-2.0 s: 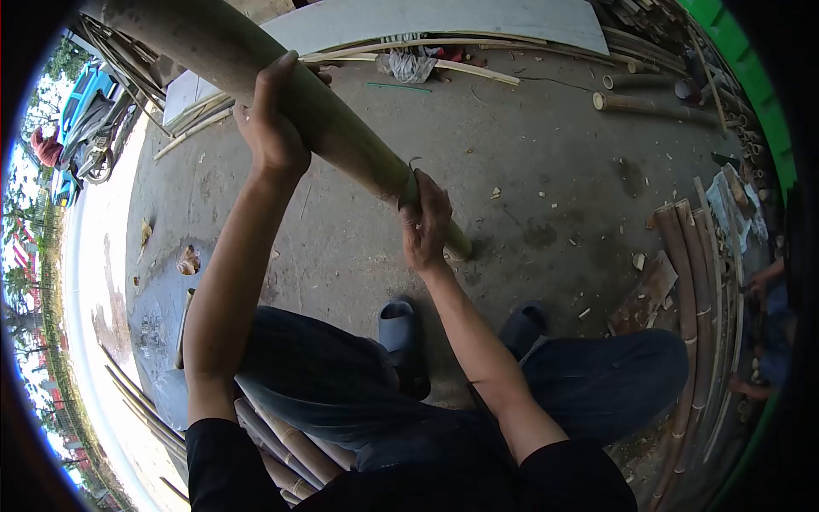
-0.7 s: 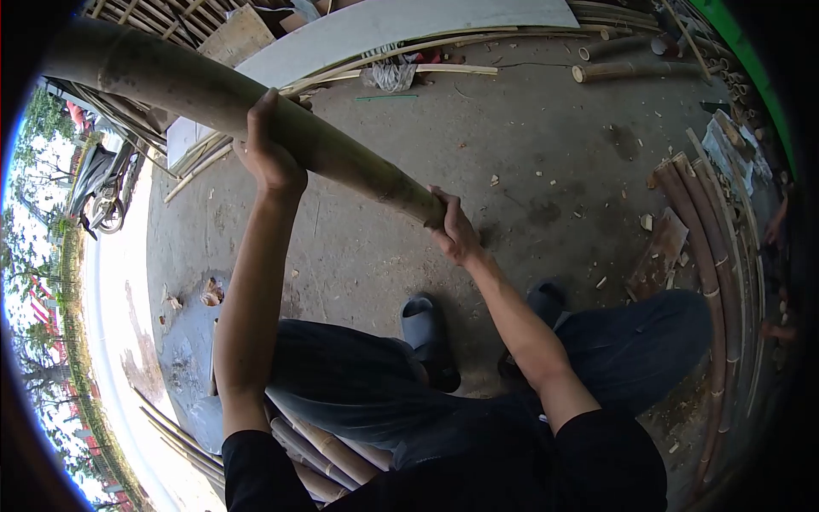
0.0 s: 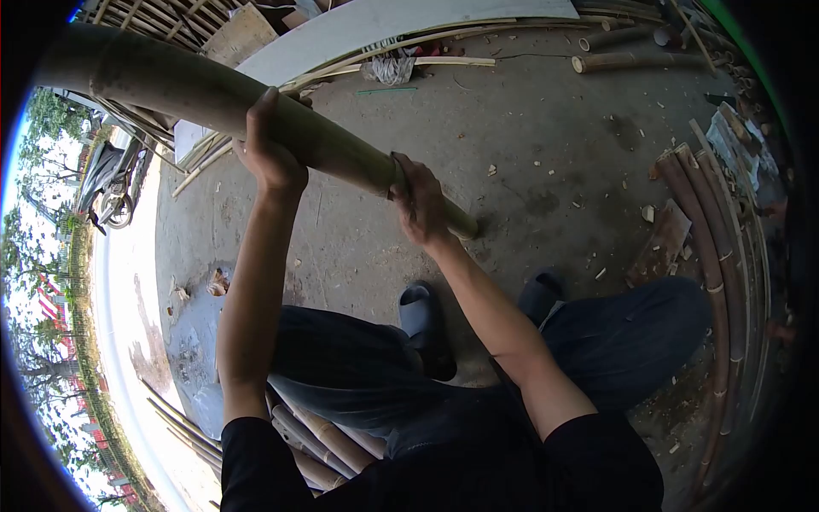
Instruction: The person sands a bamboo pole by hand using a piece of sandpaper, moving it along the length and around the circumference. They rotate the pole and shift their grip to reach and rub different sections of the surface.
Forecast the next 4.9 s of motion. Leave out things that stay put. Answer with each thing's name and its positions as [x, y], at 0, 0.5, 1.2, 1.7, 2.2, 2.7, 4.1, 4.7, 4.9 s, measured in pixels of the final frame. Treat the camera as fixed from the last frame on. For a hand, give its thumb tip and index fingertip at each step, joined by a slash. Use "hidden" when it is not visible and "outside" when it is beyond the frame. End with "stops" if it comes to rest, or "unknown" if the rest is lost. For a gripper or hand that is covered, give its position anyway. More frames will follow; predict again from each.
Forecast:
long green bamboo pole: [297, 132] [295, 136] [304, 135] [294, 126] [294, 130] [315, 123] [288, 139] stops
piece of sandpaper: [398, 179] [441, 204] [456, 214] [390, 173] [372, 172] [416, 182] [430, 187] [443, 189] [370, 157]
left hand: [267, 96]/[278, 91] [254, 100]/[268, 93] [247, 103]/[266, 90] [259, 91]/[272, 86] [273, 89]/[270, 93] [294, 87]/[304, 82] [256, 99]/[259, 101] [252, 103]/[257, 109] [256, 98]/[262, 106]
right hand: [398, 185]/[398, 157] [438, 205]/[439, 185] [458, 214]/[454, 205] [379, 186]/[397, 152] [365, 184]/[382, 148] [410, 198]/[429, 164] [427, 203]/[439, 174] [446, 199]/[445, 184] [373, 182]/[383, 152]

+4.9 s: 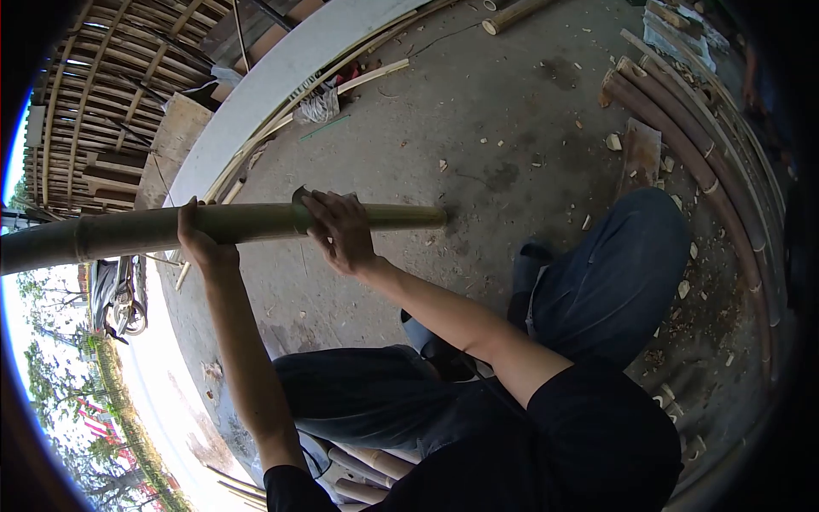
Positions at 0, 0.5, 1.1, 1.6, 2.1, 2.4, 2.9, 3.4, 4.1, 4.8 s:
long green bamboo pole: [233, 223] [232, 218] [222, 227] [225, 227] [225, 230] [226, 234] [225, 233] [227, 228] [227, 233] [208, 221]
piece of sandpaper: [303, 209] [293, 204] [325, 218] [359, 217] [387, 223] [379, 227] [286, 231] [288, 219] [305, 221] [422, 206]
left hand: [189, 200]/[198, 203] [190, 197]/[198, 195] [187, 208]/[195, 206] [187, 208]/[196, 208] [188, 212]/[197, 211] [188, 213]/[196, 212] [190, 214]/[197, 215] [190, 208]/[198, 209] [187, 213]/[195, 212] [168, 219]/[171, 196]
right hand: [314, 229]/[313, 199] [304, 218]/[301, 197] [348, 231]/[343, 206] [367, 241]/[372, 208] [376, 252]/[397, 206] [372, 260]/[389, 213] [299, 259]/[295, 217] [288, 244]/[282, 214] [310, 241]/[298, 214] [426, 210]/[424, 203]

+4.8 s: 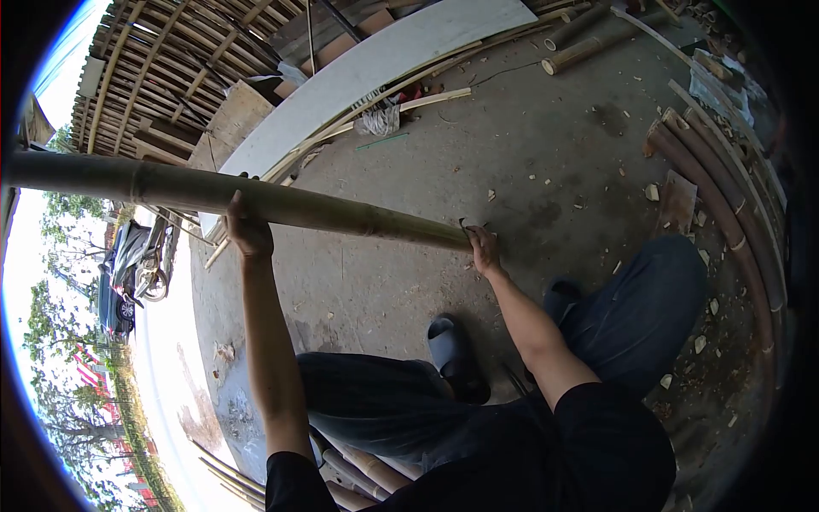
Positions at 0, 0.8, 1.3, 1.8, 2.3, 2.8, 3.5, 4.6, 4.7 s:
long green bamboo pole: [269, 204] [259, 222] [259, 230] [271, 224] [271, 229] [281, 236] [269, 234] [265, 229] [265, 228]
piece of sandpaper: [467, 230] [454, 249] [424, 241] [461, 250] [450, 247] [415, 241] [462, 249] [449, 247] [456, 248]
left hand: [231, 192]/[236, 172] [192, 200]/[206, 181] [197, 192]/[205, 197] [198, 177]/[204, 182] [201, 186]/[207, 196] [196, 197]/[204, 207] [199, 193]/[202, 199] stops
right hand: [471, 234]/[469, 228] [456, 246]/[447, 244] [422, 244]/[422, 241] [462, 251]/[458, 244] [452, 247]/[448, 242] [420, 247]/[415, 232] [458, 257]/[462, 241] [450, 244]/[446, 243] [450, 242]/[446, 241]

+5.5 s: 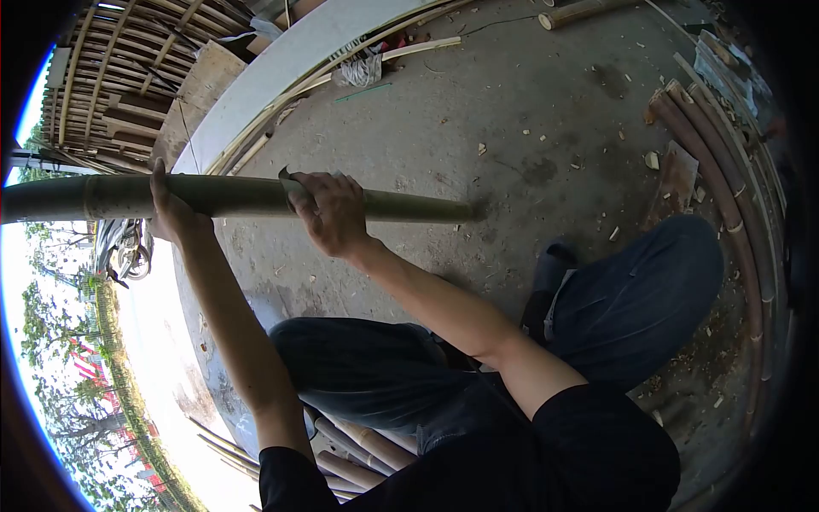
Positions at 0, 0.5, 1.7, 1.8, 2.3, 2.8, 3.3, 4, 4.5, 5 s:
long green bamboo pole: [233, 196] [237, 198] [224, 178] [230, 171] [234, 183] [234, 191] [235, 191] [243, 187] [240, 189] [233, 193]
piece of sandpaper: [290, 187] [381, 196] [441, 192] [425, 183] [446, 190] [449, 191] [427, 186] [437, 188] [410, 183] [426, 190]
left hand: [157, 160]/[165, 169] [159, 164]/[168, 173] [160, 167]/[172, 141] [166, 147]/[180, 136] [163, 157]/[175, 146] [164, 174]/[173, 165] [164, 173]/[172, 166] [165, 170]/[173, 161] [165, 172]/[173, 165] [167, 176]/[173, 170]
right hand: [309, 197]/[311, 180] [385, 194]/[376, 193] [447, 196]/[440, 181] [430, 191]/[426, 173] [448, 197]/[444, 185] [448, 197]/[445, 184] [432, 194]/[426, 180] [444, 190]/[438, 183] [415, 196]/[419, 177] [425, 179]/[422, 177]

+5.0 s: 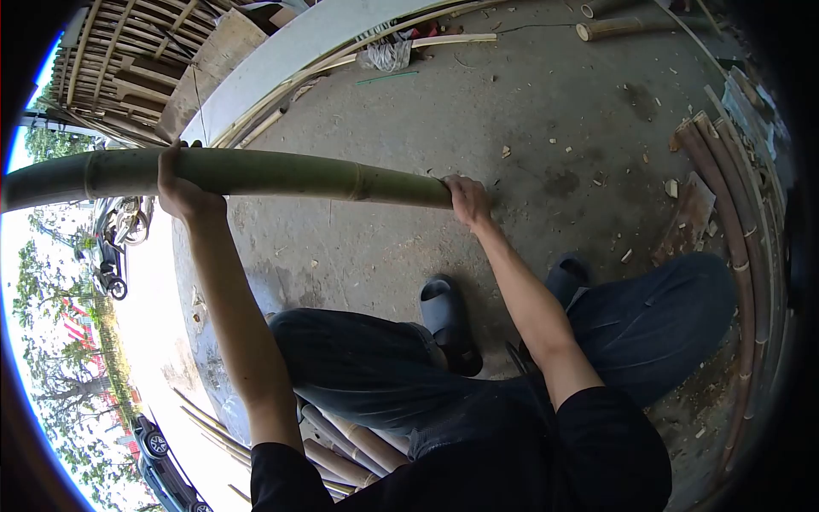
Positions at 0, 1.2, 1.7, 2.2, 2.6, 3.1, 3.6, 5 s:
long green bamboo pole: [243, 172] [232, 160] [254, 170] [264, 164] [275, 161] [304, 148] [252, 134] [279, 143]
piece of sandpaper: [448, 188] [397, 192] [465, 201] [367, 187] [362, 173] [341, 173] [412, 180] [378, 166]
left hand: [172, 147]/[179, 141] [172, 130]/[183, 123] [174, 144]/[178, 145] [162, 129]/[176, 127] [167, 121]/[171, 121] [176, 93]/[177, 104] [142, 117]/[146, 117] [149, 129]/[157, 127]
right hand: [449, 177]/[444, 174] [396, 206]/[402, 174] [451, 211]/[459, 180] [362, 207]/[369, 155] [335, 187]/[350, 134] [309, 205]/[330, 117] [396, 187]/[408, 137] [374, 166]/[373, 129]

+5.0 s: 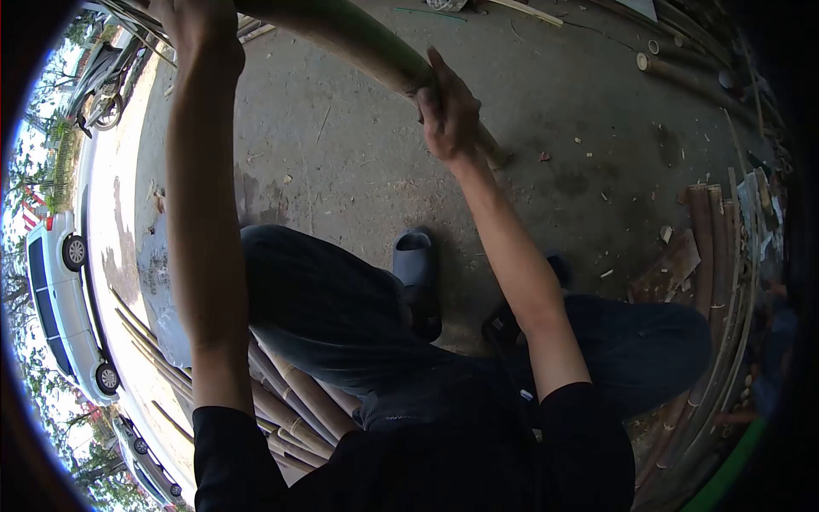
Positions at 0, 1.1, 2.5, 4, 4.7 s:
long green bamboo pole: [326, 22] [319, 14] [247, 20] [253, 61] [266, 41]
piece of sandpaper: [427, 92] [455, 110] [477, 142] [382, 100] [454, 121]
right hand: [425, 90]/[435, 52] [464, 105]/[457, 90] [487, 140]/[483, 129] [375, 99]/[392, 81] [466, 112]/[461, 114]

